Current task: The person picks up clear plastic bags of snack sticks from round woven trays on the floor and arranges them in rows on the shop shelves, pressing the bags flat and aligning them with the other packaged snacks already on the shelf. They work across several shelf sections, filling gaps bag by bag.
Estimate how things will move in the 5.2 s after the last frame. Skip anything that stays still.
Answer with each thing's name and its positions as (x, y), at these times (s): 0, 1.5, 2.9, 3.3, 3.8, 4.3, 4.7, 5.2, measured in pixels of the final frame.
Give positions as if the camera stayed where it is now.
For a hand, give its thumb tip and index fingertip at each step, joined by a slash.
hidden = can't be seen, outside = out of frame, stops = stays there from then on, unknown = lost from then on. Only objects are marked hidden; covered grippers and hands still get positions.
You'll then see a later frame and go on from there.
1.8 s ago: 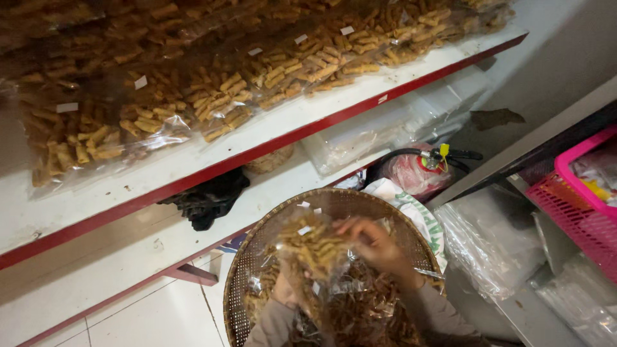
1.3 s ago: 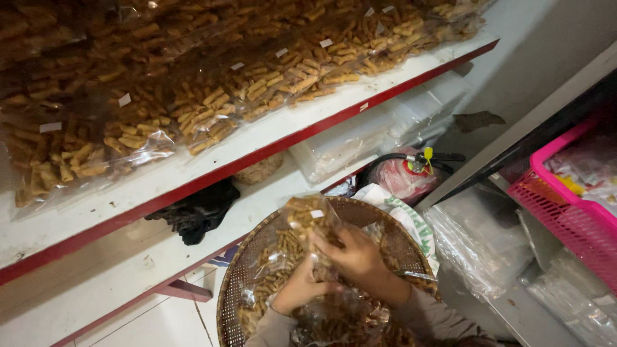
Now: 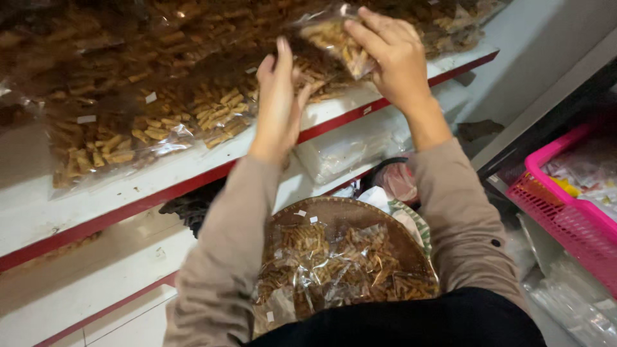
clear bag of snack sticks: (303, 243) (303, 239) (298, 44) hidden hidden hidden hidden hidden
clear bag of snack sticks: hidden hidden (293, 254) (292, 258) (301, 236) (306, 211) (282, 229) (289, 242)
left hand: (283, 56)/(290, 57) (287, 235)/(283, 226) (261, 147)/(273, 134) (288, 274)/(268, 243) (300, 261)/(294, 242) (270, 230)/(285, 224) (276, 227)/(287, 218) (266, 232)/(269, 225)
right hand: (364, 52)/(351, 22) (313, 253)/(324, 236) (317, 64)/(298, 45) (347, 117)/(334, 78) (306, 246)/(302, 233) (318, 220)/(312, 212) (309, 247)/(308, 226) (298, 265)/(294, 240)

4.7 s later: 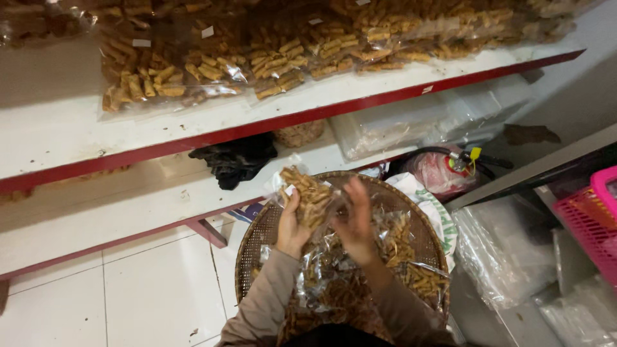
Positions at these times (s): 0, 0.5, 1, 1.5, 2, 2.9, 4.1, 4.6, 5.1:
clear bag of snack sticks: (308, 196) (313, 210) (322, 222) (328, 209) (328, 192) hidden hidden hidden hidden
clear bag of snack sticks: hidden hidden hidden hidden hidden (310, 232) (308, 188) (296, 76) (277, 34)
clear bag of snack sticks: hidden hidden hidden hidden hidden (297, 271) (298, 254) (265, 241) (244, 183)
left hand: (302, 193)/(313, 186) (289, 196)/(292, 189) (310, 198)/(331, 187) (312, 188)/(309, 182) (309, 191)/(326, 187) (300, 272)/(297, 251) (286, 190)/(288, 204) (245, 170)/(269, 164) (172, 156)/(215, 139)
right hand: (332, 219)/(336, 199) (318, 234)/(319, 209) (326, 198)/(325, 187) (338, 226)/(338, 206) (341, 203)/(339, 190) (316, 242)/(324, 217) (330, 213)/(342, 177) (310, 106)/(306, 87) (264, 239)/(236, 206)

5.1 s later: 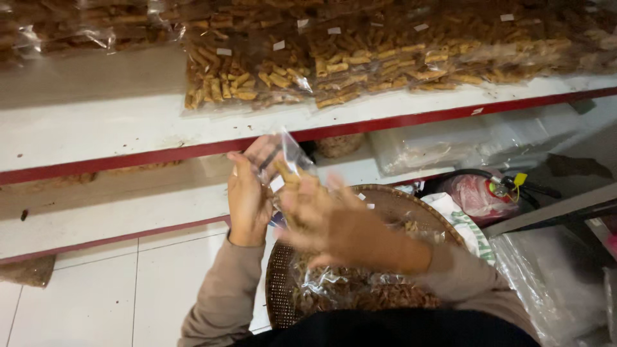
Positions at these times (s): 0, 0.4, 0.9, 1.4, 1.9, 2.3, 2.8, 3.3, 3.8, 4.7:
clear bag of snack sticks: (292, 185) (335, 162) (299, 148) (291, 61) stops
clear bag of snack sticks: hidden hidden hidden (323, 265) (323, 265) (321, 259) (322, 228) (282, 184) (226, 64) (232, 62)
left hand: (234, 153)/(269, 141) (278, 149)/(308, 142) (281, 143)/(291, 134) (241, 148)/(289, 137) (326, 300)/(300, 260) (315, 265)/(288, 263) (321, 220)/(335, 215) (246, 210)/(288, 192) (324, 284)/(306, 238) (376, 249)/(382, 246)
right hand: (307, 240)/(287, 205) (342, 176)/(334, 146) (310, 187)/(298, 166) (317, 71)/(300, 48) (360, 139)/(363, 110) (352, 246)/(370, 225) (332, 258)/(332, 224) (294, 212)/(292, 189) (239, 76)/(213, 32) (407, 262)/(404, 231)

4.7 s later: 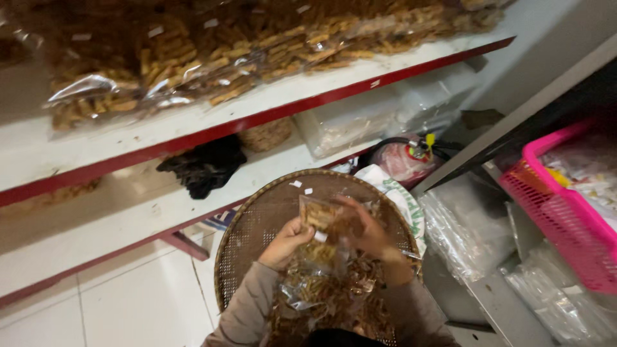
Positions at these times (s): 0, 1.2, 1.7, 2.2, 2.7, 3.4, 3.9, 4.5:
clear bag of snack sticks: (326, 220) (441, 56) outside outside outside hidden hidden hidden
clear bag of snack sticks: hidden hidden hidden hidden hidden (357, 218) (345, 220) (340, 204)
left hand: (316, 231)/(323, 227) (401, 49)/(398, 30) (384, 94)/(377, 89) (386, 88)/(378, 87) (386, 92)/(379, 89) (350, 193)/(347, 189) (354, 228)/(342, 224) (310, 200)/(345, 196)
right hand: (343, 238)/(338, 209) (472, 84)/(463, 72) outside outside (422, 105)/(429, 103) (349, 234)/(381, 214) (354, 244)/(369, 225) (329, 233)/(332, 205)

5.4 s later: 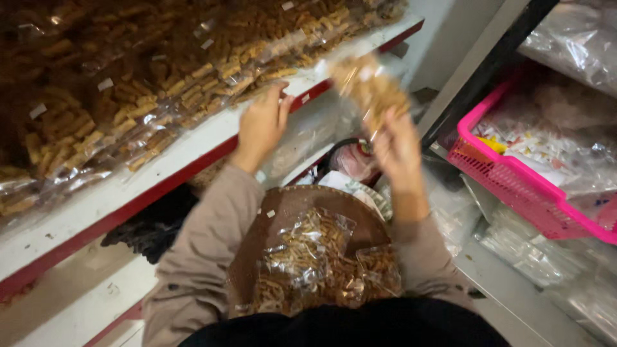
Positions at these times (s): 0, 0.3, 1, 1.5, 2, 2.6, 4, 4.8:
clear bag of snack sticks: (368, 89) outside outside outside hidden hidden hidden hidden
clear bag of snack sticks: hidden hidden hidden hidden (313, 233) (315, 229) (320, 239) (325, 206)
left hand: (289, 107)/(288, 103) (295, 130)/(291, 124) (293, 128)/(295, 125) (294, 129)/(294, 127) (298, 138)/(294, 135) (312, 232)/(307, 230) (298, 222)/(305, 221) (278, 193)/(279, 185)
right hand: (389, 107)/(381, 94) outside outside outside (352, 236)/(365, 212) (327, 221)/(341, 213) (331, 235)/(330, 232) (358, 209)/(351, 204)

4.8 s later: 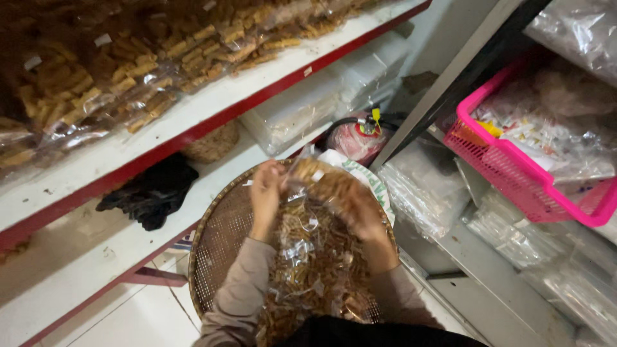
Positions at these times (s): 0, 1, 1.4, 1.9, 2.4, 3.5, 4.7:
clear bag of snack sticks: (320, 183) outside hidden hidden hidden hidden hidden
clear bag of snack sticks: hidden hidden (369, 245) (354, 243) (306, 195) (308, 224) outside
left hand: (276, 167)/(276, 160) (214, 109)/(204, 110) (258, 159)/(250, 147) (339, 232)/(354, 236) (310, 199)/(306, 189) (294, 183)/(297, 180) (275, 264)/(272, 256)
right hand: (352, 187)/(346, 182) outside (352, 220)/(358, 202) (358, 226)/(361, 220) (325, 214)/(328, 205) (333, 200)/(330, 200) outside

